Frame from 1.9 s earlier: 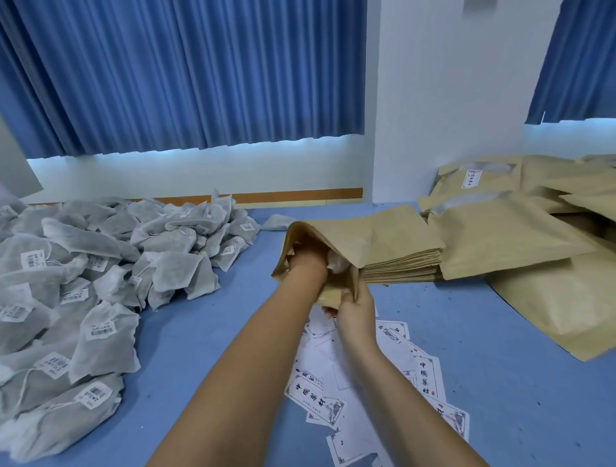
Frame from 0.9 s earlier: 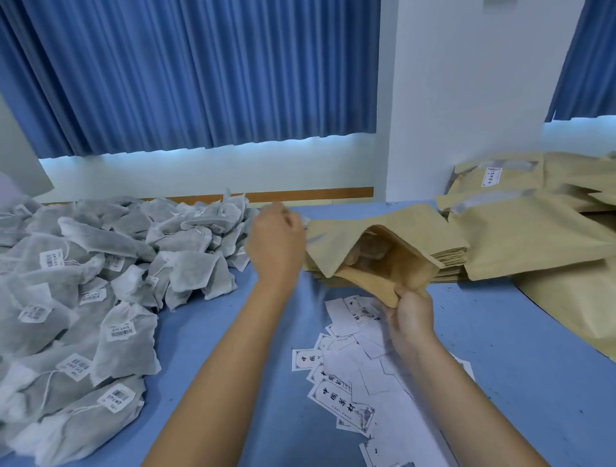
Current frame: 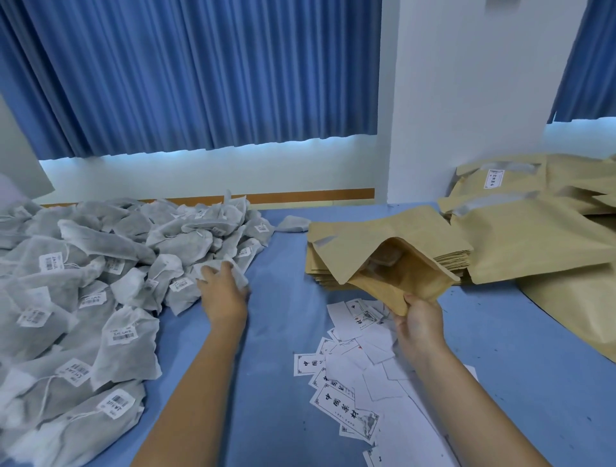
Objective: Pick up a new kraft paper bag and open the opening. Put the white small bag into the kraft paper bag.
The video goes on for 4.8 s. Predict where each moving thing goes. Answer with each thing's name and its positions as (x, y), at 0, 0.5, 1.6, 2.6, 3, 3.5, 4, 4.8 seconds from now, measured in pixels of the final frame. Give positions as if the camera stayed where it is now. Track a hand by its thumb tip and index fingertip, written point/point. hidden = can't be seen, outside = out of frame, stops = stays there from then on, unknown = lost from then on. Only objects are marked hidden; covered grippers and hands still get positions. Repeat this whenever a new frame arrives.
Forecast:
kraft paper bag: (380, 255) (379, 253) (416, 265) (415, 263) (411, 280) (409, 278) (394, 275) (401, 278)
white sachet: (219, 272) hidden (420, 268) hidden hidden hidden hidden hidden
white printed card: (343, 317) (343, 317) (382, 310) hidden hidden hidden hidden hidden
left hand: (244, 286)/(227, 270) (398, 273)/(408, 259) (374, 314)/(378, 320) (416, 305)/(424, 284) (412, 349)/(426, 334) (397, 299)/(414, 339) (358, 306)/(347, 312) (363, 302)/(357, 318)
right hand: (401, 295)/(400, 284) (402, 289)/(397, 285) (436, 301)/(433, 285) (429, 311)/(428, 297) (419, 289)/(425, 302) (431, 296)/(415, 288) (419, 304)/(416, 300) (411, 310)/(420, 308)

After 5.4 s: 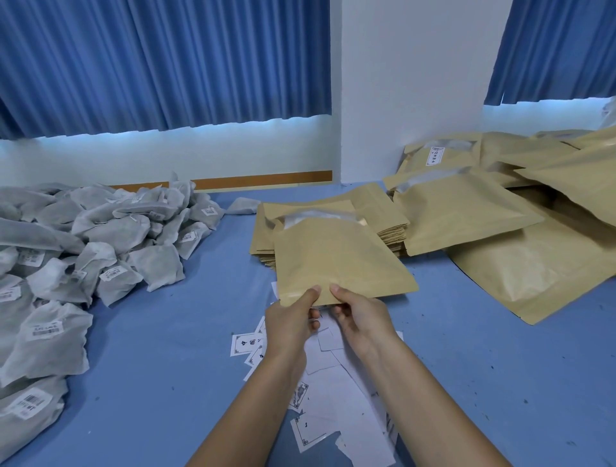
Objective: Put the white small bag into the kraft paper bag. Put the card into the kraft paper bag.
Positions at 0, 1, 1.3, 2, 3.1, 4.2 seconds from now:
kraft paper bag: (335, 255) (305, 252) (297, 251) (456, 184) (489, 147) (489, 147)
heap of white sachets: (69, 270) (69, 270) (69, 270) (69, 270) (69, 270) outside
left hand: (319, 289)/(315, 296) (301, 278)/(293, 278) (301, 271)/(286, 260) (490, 191)/(477, 186) (337, 216)/(326, 205) (88, 277)/(61, 271)
right hand: (327, 289)/(332, 286) (346, 282)/(353, 282) (359, 283)/(355, 280) (601, 231)/(603, 231) (327, 218)/(303, 212) (161, 298)/(182, 259)

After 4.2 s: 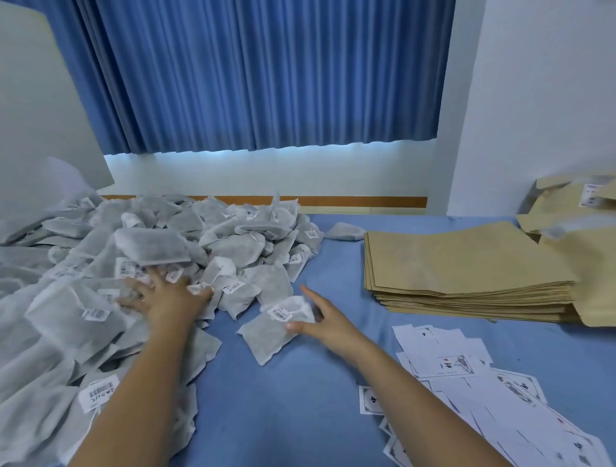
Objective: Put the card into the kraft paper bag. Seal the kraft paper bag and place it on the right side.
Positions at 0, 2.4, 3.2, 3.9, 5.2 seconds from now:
kraft paper bag: (462, 258) (462, 258) (462, 258) (454, 260) (483, 292)
heap of white sachets: (144, 289) hidden (242, 287) (246, 292) (246, 292)

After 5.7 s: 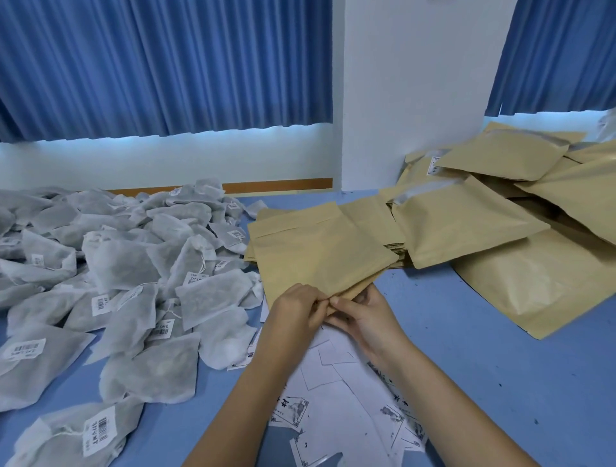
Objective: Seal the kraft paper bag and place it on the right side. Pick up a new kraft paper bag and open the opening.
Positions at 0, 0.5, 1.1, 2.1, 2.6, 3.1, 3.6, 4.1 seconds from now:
kraft paper bag: (318, 252) (324, 248) (354, 245) (366, 249) (375, 238) (333, 236) (357, 239) (357, 246)
white sachet bunch: (218, 312) (218, 312) (218, 312) (233, 291) (330, 281) (367, 266) stops
left hand: (322, 301)/(324, 302) (302, 280)/(302, 286) (292, 273)/(290, 243) (266, 289)/(253, 264) (340, 277)/(342, 244) (363, 253)/(353, 253) (362, 256)/(361, 266) (206, 284)/(201, 271)
right hand: (330, 303)/(333, 282) (346, 317)/(334, 305) (377, 287)/(372, 280) (384, 281)/(380, 278) (380, 264)/(371, 255) (353, 293)/(338, 297) (374, 288)/(374, 285) (372, 284)/(367, 280)

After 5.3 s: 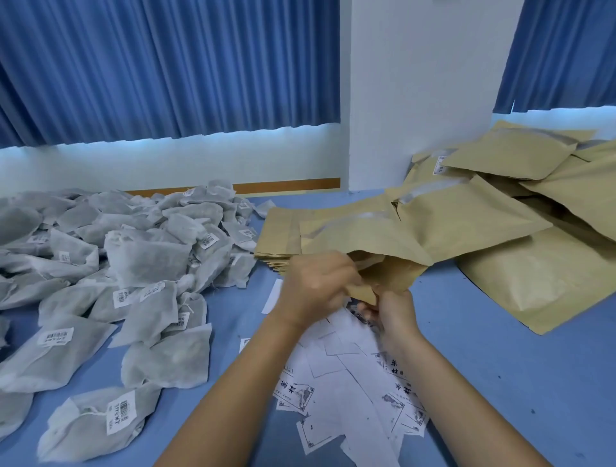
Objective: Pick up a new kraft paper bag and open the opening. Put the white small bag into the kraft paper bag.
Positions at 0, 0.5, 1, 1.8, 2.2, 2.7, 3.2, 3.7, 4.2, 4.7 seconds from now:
kraft paper bag: (364, 243) (362, 249) (361, 246) (363, 247) (366, 244) (364, 238) (360, 238) (353, 256) (323, 260) (325, 260)
white sachet: (218, 267) (225, 261) (386, 280) (368, 254) (368, 254) hidden hidden hidden hidden hidden
white printed card: (299, 296) (299, 296) (299, 296) (308, 302) (307, 294) (401, 258) hidden hidden hidden hidden
left hand: (336, 265)/(359, 271) (223, 280)/(214, 268) (358, 294)/(364, 272) (316, 308)/(307, 290) (311, 292)/(310, 292) (385, 275)/(390, 269) (378, 263)/(390, 244) (380, 304)/(382, 305) (318, 284)/(306, 278) (320, 283)/(308, 274)
right hand: (375, 291)/(366, 288) (375, 287)/(371, 289) (375, 298)/(363, 293) (380, 277)/(375, 277) (387, 273)/(385, 272) (378, 280)/(378, 281) (372, 280)/(369, 281) (387, 265)/(366, 275) (373, 276)/(374, 282) (373, 276)/(374, 283)

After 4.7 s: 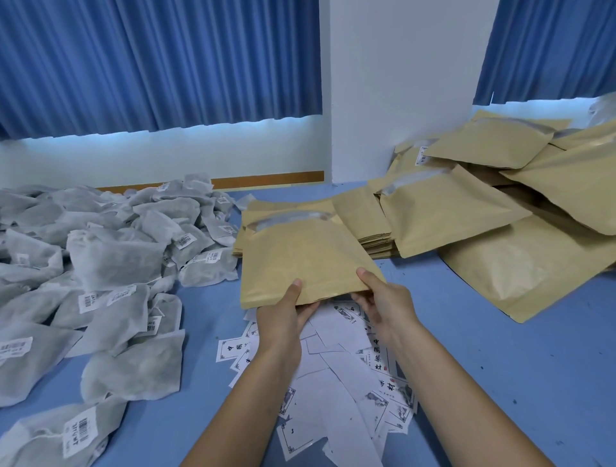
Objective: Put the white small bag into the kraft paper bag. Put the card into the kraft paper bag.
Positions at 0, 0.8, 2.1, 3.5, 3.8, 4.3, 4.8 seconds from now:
kraft paper bag: (305, 255) (312, 257) (334, 250) (318, 240) (403, 196) (542, 143) (575, 126)
left hand: (300, 279)/(288, 271) (308, 282)/(296, 272) (321, 287)/(318, 290) (296, 266)/(309, 259) (368, 232)/(373, 230) (508, 148)/(504, 152) (362, 246)/(358, 228)
right hand: (355, 270)/(356, 277) (325, 284)/(327, 278) (355, 269)/(360, 270) (382, 282)/(377, 279) (469, 254)/(468, 237) (597, 187)/(587, 175) (449, 237)/(440, 226)

